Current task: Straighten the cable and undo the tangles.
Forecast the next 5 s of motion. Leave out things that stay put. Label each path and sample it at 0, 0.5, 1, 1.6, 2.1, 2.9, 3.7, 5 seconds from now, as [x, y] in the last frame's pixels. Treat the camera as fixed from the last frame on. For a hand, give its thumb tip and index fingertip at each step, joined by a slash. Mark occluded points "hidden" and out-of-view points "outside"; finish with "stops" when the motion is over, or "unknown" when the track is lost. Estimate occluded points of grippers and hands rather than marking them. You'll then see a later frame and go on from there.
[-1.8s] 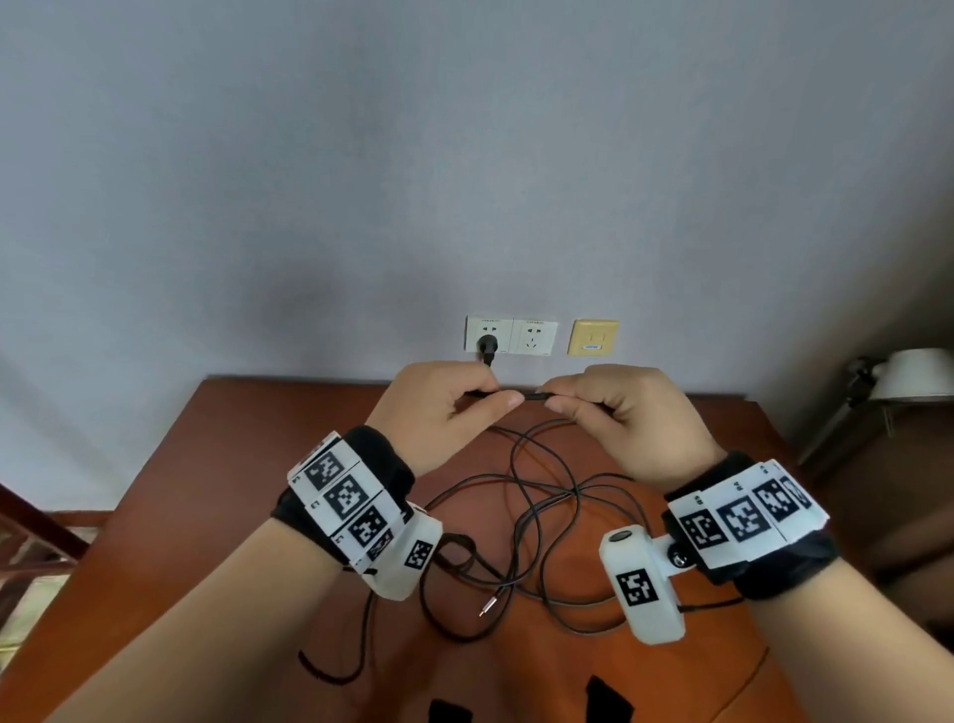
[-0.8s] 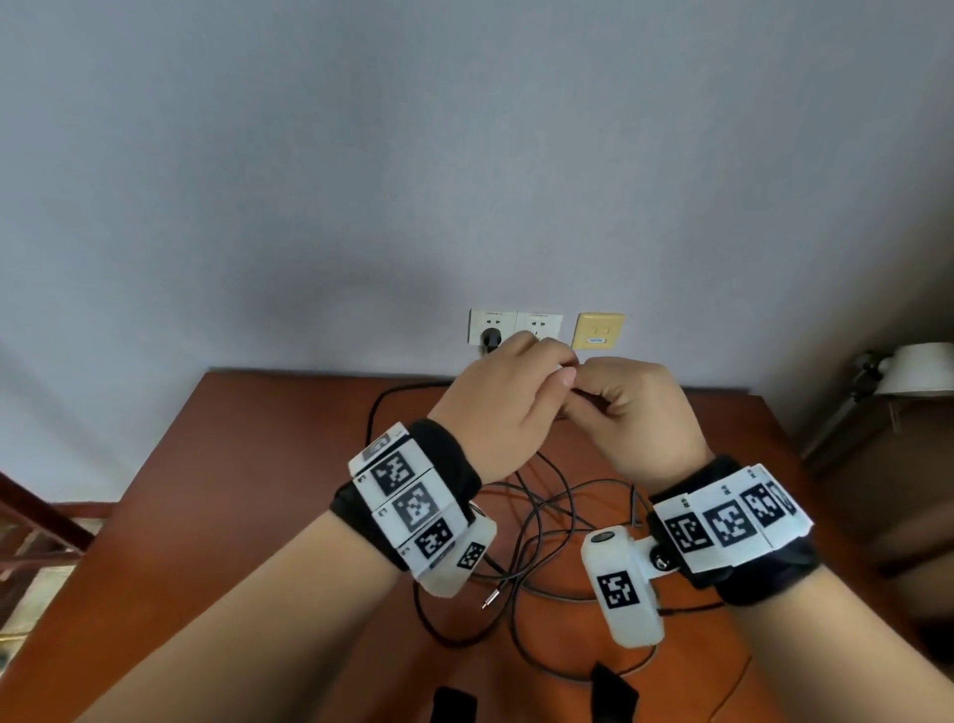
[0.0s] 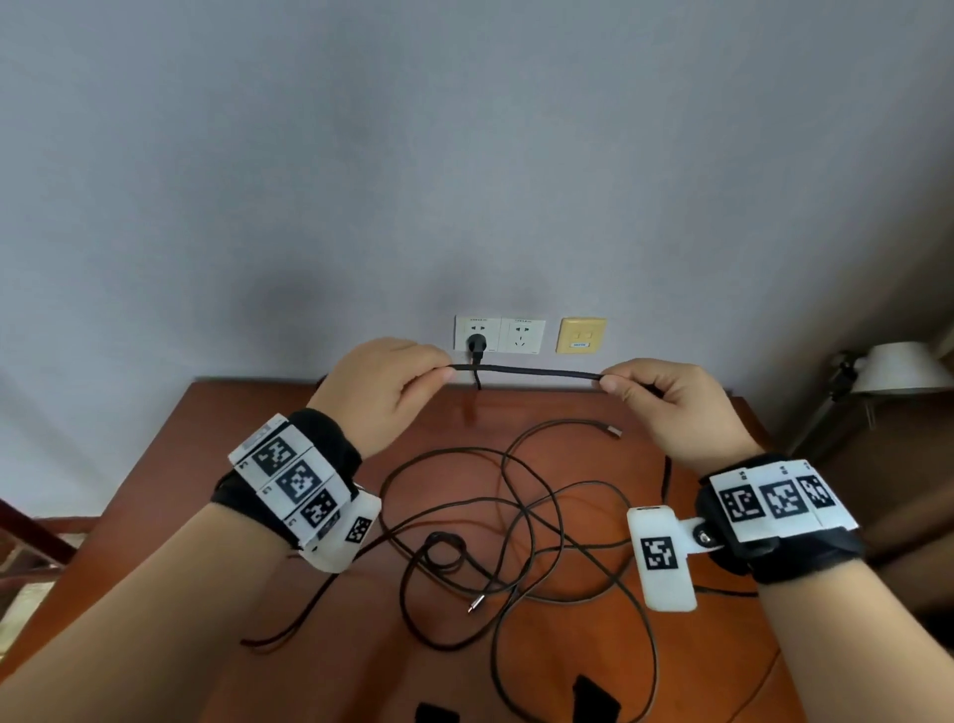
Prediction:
black cable: [528, 371] [540, 370] [541, 383] [523, 372] [552, 383] [525, 363] [531, 416] [523, 407]
left hand: [451, 366]/[449, 378] [534, 400]/[550, 369] [527, 376]/[500, 409] [418, 374]/[412, 406] [534, 367]/[530, 351] [459, 363]/[465, 373] [534, 421]/[513, 440] [526, 414]/[506, 412]
right hand: [604, 378]/[593, 387] [553, 370]/[533, 370] [558, 383]/[559, 393] [624, 368]/[628, 383] [534, 377]/[523, 388] [590, 368]/[613, 396] [523, 413]/[543, 428] [548, 403]/[575, 431]

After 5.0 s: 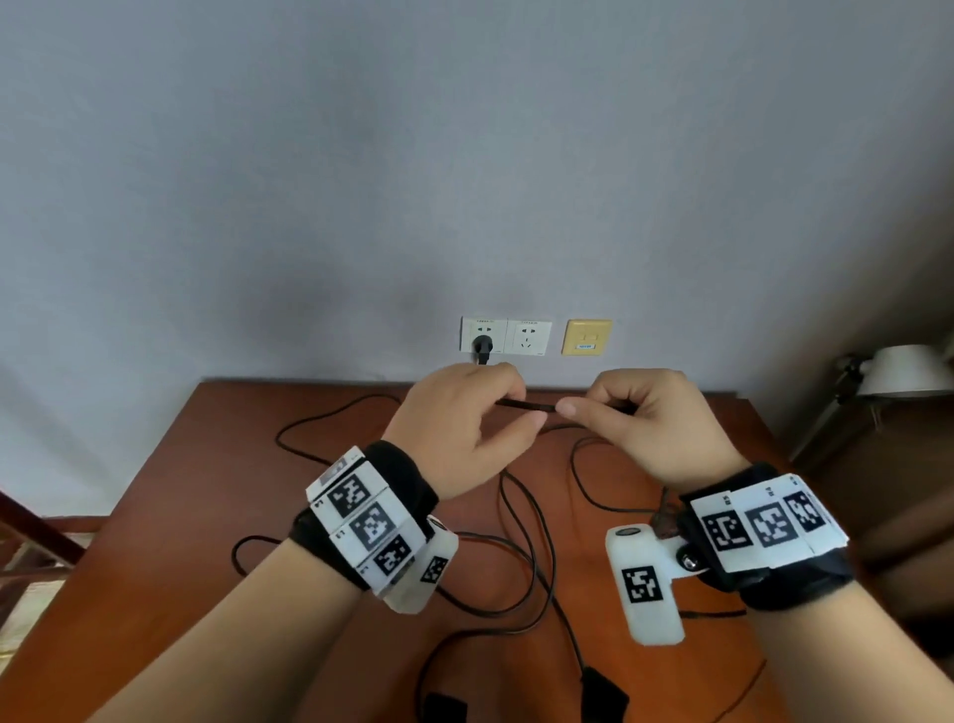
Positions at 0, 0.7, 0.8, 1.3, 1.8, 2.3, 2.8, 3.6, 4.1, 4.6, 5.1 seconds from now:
black cable: [537, 407] [521, 383] [545, 400] [540, 408] [522, 410] [537, 416] [542, 385] [533, 411] [526, 400] [532, 425] [523, 385]
left hand: [541, 413]/[519, 412] [472, 380]/[487, 353] [530, 417]/[541, 392] [514, 402]/[478, 434] [473, 399]/[423, 434] [534, 419]/[536, 414] [488, 387]/[510, 394] [515, 406]/[524, 409] [488, 386]/[487, 372] [522, 428]/[527, 421] [466, 370]/[473, 348]
right hand: [561, 402]/[588, 431] [559, 388]/[548, 399] [536, 403]/[526, 413] [562, 409]/[570, 426] [571, 411]/[576, 430] [556, 411]/[548, 399] [566, 427]/[556, 431] [551, 427]/[546, 444] [554, 403]/[554, 416] [542, 414]/[526, 411] [580, 403]/[568, 404]

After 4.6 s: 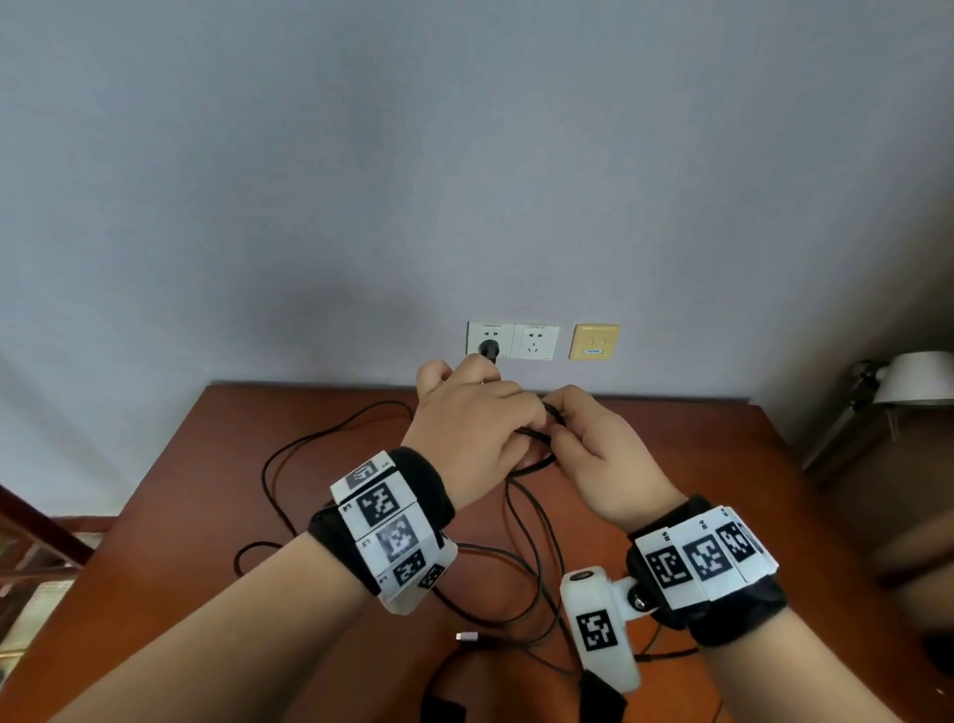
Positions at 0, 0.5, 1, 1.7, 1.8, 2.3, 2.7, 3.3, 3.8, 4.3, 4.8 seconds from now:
black cable: [540, 435] [530, 394] [558, 407] [541, 418] [543, 414] [524, 401] [588, 439] [513, 499] [509, 471] [550, 420] [538, 399]
left hand: [529, 438]/[534, 432] [473, 379]/[479, 357] [553, 441]/[559, 419] [453, 370]/[455, 330] [479, 379]/[484, 330] [568, 468]/[583, 441] [520, 375]/[499, 403] [400, 292]/[417, 274] [531, 373]/[546, 331] [590, 409]/[601, 401] [511, 388]/[507, 411]
right hand: [550, 424]/[533, 421] [589, 412]/[576, 414] [566, 416]/[548, 409] [603, 418]/[588, 433] [596, 419]/[579, 431] [593, 432]/[578, 424] [645, 440]/[626, 445] [647, 461]/[633, 448] [608, 435]/[585, 418] [578, 421]/[554, 406] [572, 406]/[566, 423]

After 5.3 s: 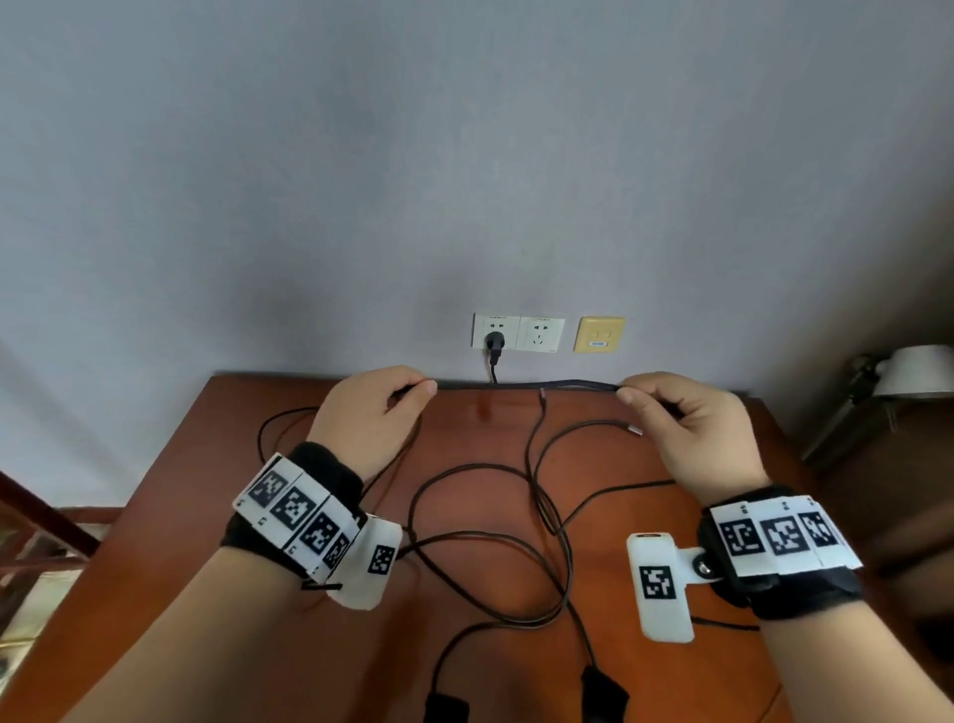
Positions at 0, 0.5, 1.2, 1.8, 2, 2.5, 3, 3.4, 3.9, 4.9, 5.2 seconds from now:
black cable: [525, 386] [551, 406] [540, 413] [556, 405] [548, 396] [604, 425] [573, 428] [549, 411] [555, 419] [559, 415] [550, 421]
left hand: [430, 381]/[437, 388] [543, 409]/[556, 394] [481, 384]/[497, 373] [535, 394]/[512, 416] [491, 378]/[474, 401] [589, 412]/[591, 394] [560, 409]/[529, 436] [496, 386]/[487, 398] [568, 414]/[545, 423] [567, 444]/[569, 420] [531, 420]/[498, 445]
right hand: [628, 391]/[617, 397] [564, 406]/[554, 404] [590, 416]/[582, 414] [582, 407]/[588, 420] [607, 404]/[606, 417] [580, 415]/[573, 434] [594, 437]/[581, 438] [607, 426]/[594, 422] [570, 416]/[582, 429] [554, 418]/[553, 427] [586, 424]/[576, 428]

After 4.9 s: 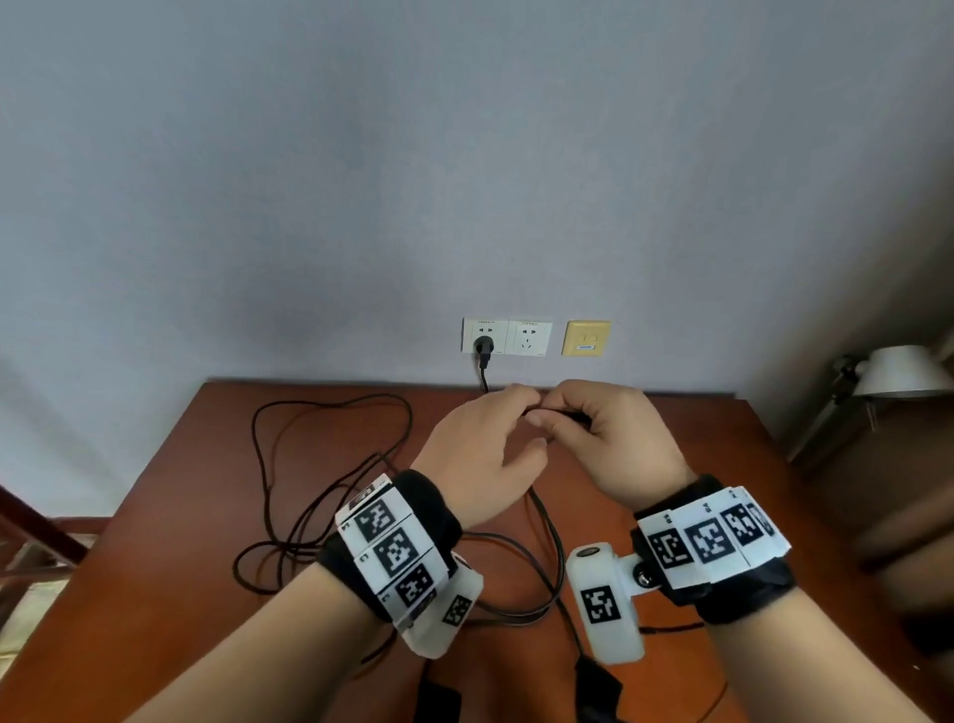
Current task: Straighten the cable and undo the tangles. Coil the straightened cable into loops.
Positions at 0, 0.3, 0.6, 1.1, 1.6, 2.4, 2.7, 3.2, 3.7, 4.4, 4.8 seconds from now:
black cable: [537, 410] [529, 416] [524, 402] [534, 414] [530, 355] [452, 376] [457, 373] [452, 392] [443, 350] [380, 299] [484, 377]
left hand: [544, 437]/[547, 415] [509, 415]/[479, 440] [461, 401]/[450, 426] [541, 413]/[546, 396] [486, 400]/[498, 405] [471, 378]/[490, 384] [474, 373]/[497, 371] [470, 395]/[477, 389] [476, 306]/[475, 326] [380, 260]/[392, 226] [513, 313]/[521, 339]
right hand: [532, 412]/[530, 421] [563, 419]/[554, 423] [600, 417]/[583, 422] [540, 415]/[524, 422] [600, 387]/[588, 399] [600, 354]/[544, 353] [509, 399]/[499, 365] [476, 410]/[467, 398] [461, 395]/[462, 409] [513, 395]/[525, 428] [518, 374]/[519, 377]

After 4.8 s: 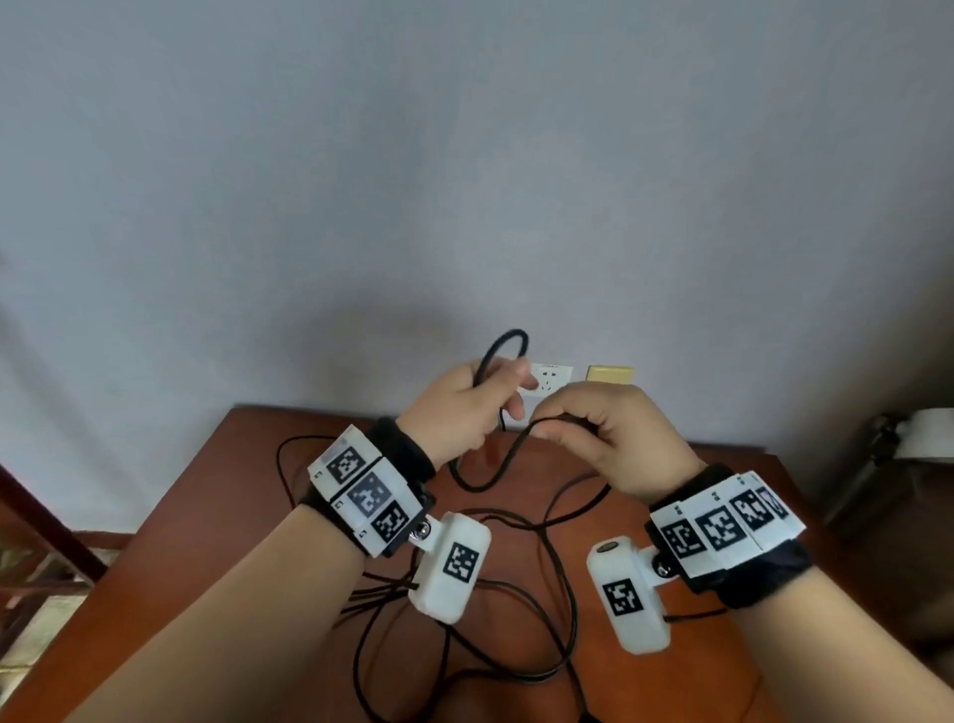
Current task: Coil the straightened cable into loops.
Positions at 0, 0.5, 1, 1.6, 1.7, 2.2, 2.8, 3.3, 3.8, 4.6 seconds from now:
black cable: [499, 425] [527, 426] [531, 428] [512, 402] [511, 400] [496, 407] [440, 374] [414, 372] [500, 435] [482, 410]
left hand: [531, 364]/[538, 389] [566, 435]/[586, 433] [581, 401]/[580, 452] [546, 374]/[553, 353] [541, 370]/[555, 356] [531, 377]/[552, 366] [450, 323]/[472, 328] [422, 330]/[441, 329] [528, 374]/[547, 425] [534, 394]/[516, 406]
right hand: [534, 425]/[535, 427] [555, 387]/[543, 364] [547, 377]/[565, 376] [554, 401]/[530, 408] [555, 417]/[524, 407] [499, 437]/[514, 455] [547, 461]/[566, 491] [573, 440]/[593, 461] [507, 442]/[538, 413] [558, 406]/[537, 429]

